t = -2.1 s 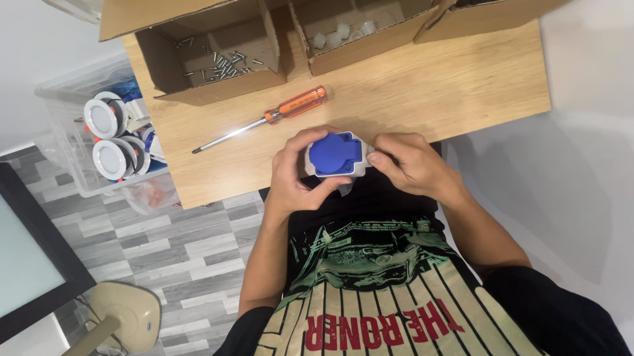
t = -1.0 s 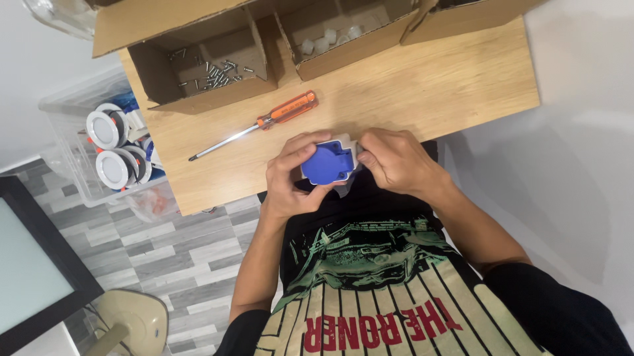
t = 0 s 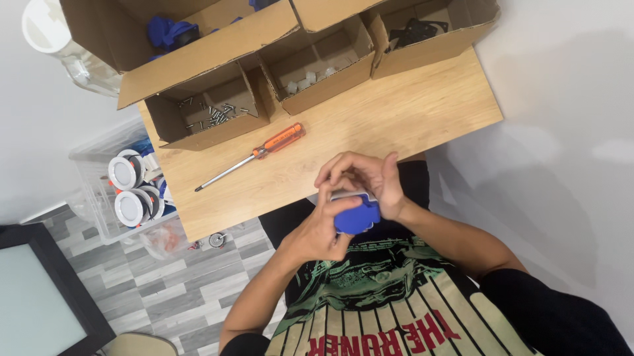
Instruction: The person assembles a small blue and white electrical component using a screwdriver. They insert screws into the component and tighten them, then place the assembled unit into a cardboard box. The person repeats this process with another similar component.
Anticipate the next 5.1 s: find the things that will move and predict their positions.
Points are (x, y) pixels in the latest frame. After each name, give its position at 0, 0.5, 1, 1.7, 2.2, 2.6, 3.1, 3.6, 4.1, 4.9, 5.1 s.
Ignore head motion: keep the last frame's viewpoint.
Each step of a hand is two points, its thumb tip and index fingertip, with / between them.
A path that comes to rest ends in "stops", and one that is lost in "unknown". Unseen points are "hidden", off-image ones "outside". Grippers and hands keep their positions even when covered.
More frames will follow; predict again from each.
blue and white electrical socket: (355, 213) (331, 201) (307, 192) (310, 195) (307, 187) (311, 174) (300, 160) stops
orange-handled screwdriver: (258, 153) (258, 153) (258, 153) (258, 153) (260, 152) (273, 84) (245, 78) (264, 74) (362, 114) (382, 131) (378, 132)
small silver screw: hidden hidden hidden hidden hidden hidden hidden (195, 92) (253, 149) (259, 171) (265, 171)
left hand: (360, 226)/(358, 200) (344, 222)/(328, 185) (321, 211)/(296, 172) (328, 210)/(305, 177) (322, 201)/(305, 169) (317, 188)/(304, 163) (304, 172)/(287, 153) (320, 180)/(285, 153) (248, 165)/(224, 145) (261, 174)/(260, 168) (266, 175)/(265, 168)
right hand: (396, 158)/(330, 187) (403, 148)/(324, 177) (339, 194)/(334, 181) (312, 153)/(307, 144) (298, 142)/(288, 130) (348, 78)/(342, 49) (295, 82)/(295, 53) (331, 66)/(336, 42) (455, 96)/(442, 63) (455, 109)/(456, 91) (450, 109)/(451, 93)

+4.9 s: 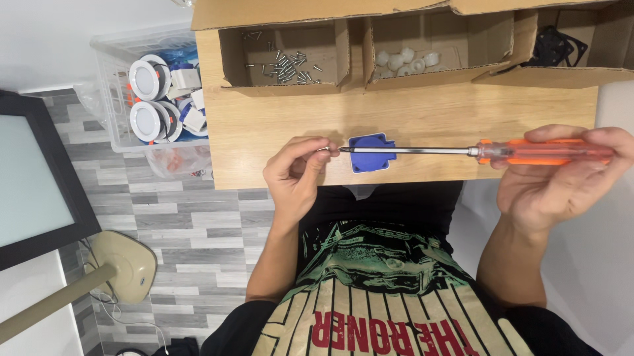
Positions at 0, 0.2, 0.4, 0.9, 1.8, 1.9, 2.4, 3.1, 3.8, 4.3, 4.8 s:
orange-handled screwdriver: (480, 151) (478, 151) (474, 151) (493, 150) (444, 116) (439, 118) (426, 129) (422, 137) (424, 132) (419, 132) (413, 133)
small silver screw: (326, 148) (332, 151) (333, 150) (350, 155) (399, 134) (402, 133) (405, 134) (403, 132) (404, 132) hidden hidden
left hand: (327, 152)/(328, 146) (331, 154)/(332, 146) (332, 154)/(333, 148) (346, 159)/(349, 154) (389, 172)/(369, 138) (389, 172)/(370, 138) (387, 171)/(369, 137) (389, 172)/(369, 139) (390, 172)/(369, 139) (384, 169)/(369, 138) (391, 172)/(371, 137)
right hand: (585, 160)/(590, 137) (581, 159)/(584, 137) (578, 159)/(582, 137) (589, 164)/(573, 124) (481, 118)/(516, 41) (484, 117)/(495, 53) (402, 168)/(422, 93) (391, 146)/(415, 114) (437, 150)/(431, 96) (382, 181)/(409, 98) (407, 144)/(404, 102)

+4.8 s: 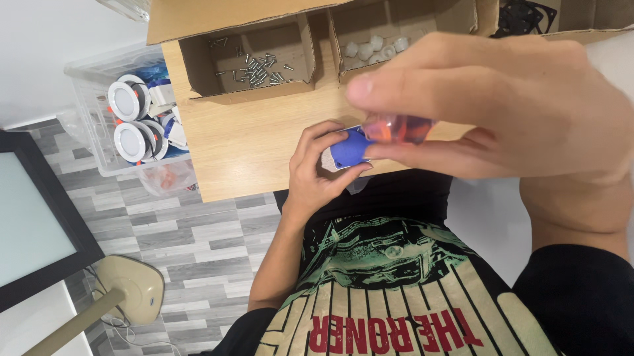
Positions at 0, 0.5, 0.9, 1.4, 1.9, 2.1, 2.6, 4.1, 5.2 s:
blue and white electrical socket: (349, 148) (350, 148) (349, 149) (351, 150) (349, 148) (350, 148) (350, 149) (342, 161) (350, 152)
orange-handled screwdriver: (374, 129) (371, 134) (377, 125) (374, 136) (379, 129) (378, 135) (383, 140) (395, 168) (380, 141)
right hand: (372, 140)/(360, 99) (361, 146)/(357, 106) (372, 136)/(372, 76) (374, 148)/(354, 99) (350, 163)/(363, 91) (345, 174)/(370, 102) (382, 158)/(361, 123) (413, 145)/(357, 141) (371, 147)/(347, 106)

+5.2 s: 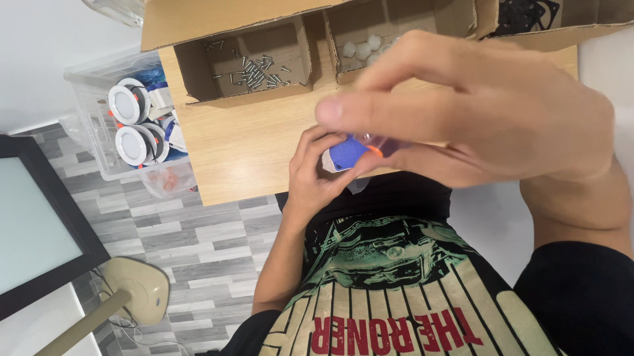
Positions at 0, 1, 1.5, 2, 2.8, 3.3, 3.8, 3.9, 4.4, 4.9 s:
orange-handled screwdriver: (372, 144) (374, 144) (385, 119) (293, 45) (318, 40) (369, 38) (427, 97) (423, 109) (431, 122) (442, 143)
small silver screw: hidden hidden hidden hidden (224, 53) (253, 49) (277, 126) (282, 137) (296, 151) (326, 174)
left hand: (367, 162)/(342, 135) (369, 155)/(340, 138) (376, 157)/(343, 138) (368, 159)/(345, 127) (369, 158)/(345, 126) (367, 161)/(338, 123) (290, 144)/(273, 119) (295, 146)/(280, 128) (305, 154)/(296, 150) (330, 178)/(329, 177)
right hand: (365, 150)/(338, 110) (350, 140)/(368, 114) (401, 149)/(402, 100) (332, 65)/(365, 24) (363, 47)/(404, 11) (421, 44)/(483, 18) (513, 100)/(559, 61) (506, 108)/(551, 72) (507, 115)/(556, 86) (520, 140)/(554, 107)

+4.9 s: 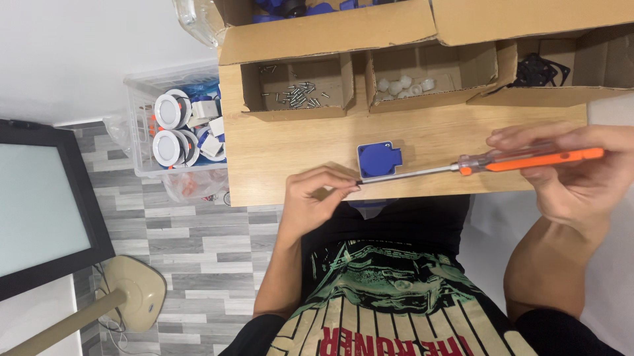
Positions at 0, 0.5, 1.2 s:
orange-handled screwdriver: (464, 166) (504, 183) (462, 159)
small silver screw: (356, 183) (386, 194) (398, 167)
left hand: (358, 188)/(358, 187) (385, 206)/(375, 179) (383, 180)/(378, 146)
right hand: (534, 168)/(566, 143) (614, 182)/(591, 140) (529, 150)/(579, 128)

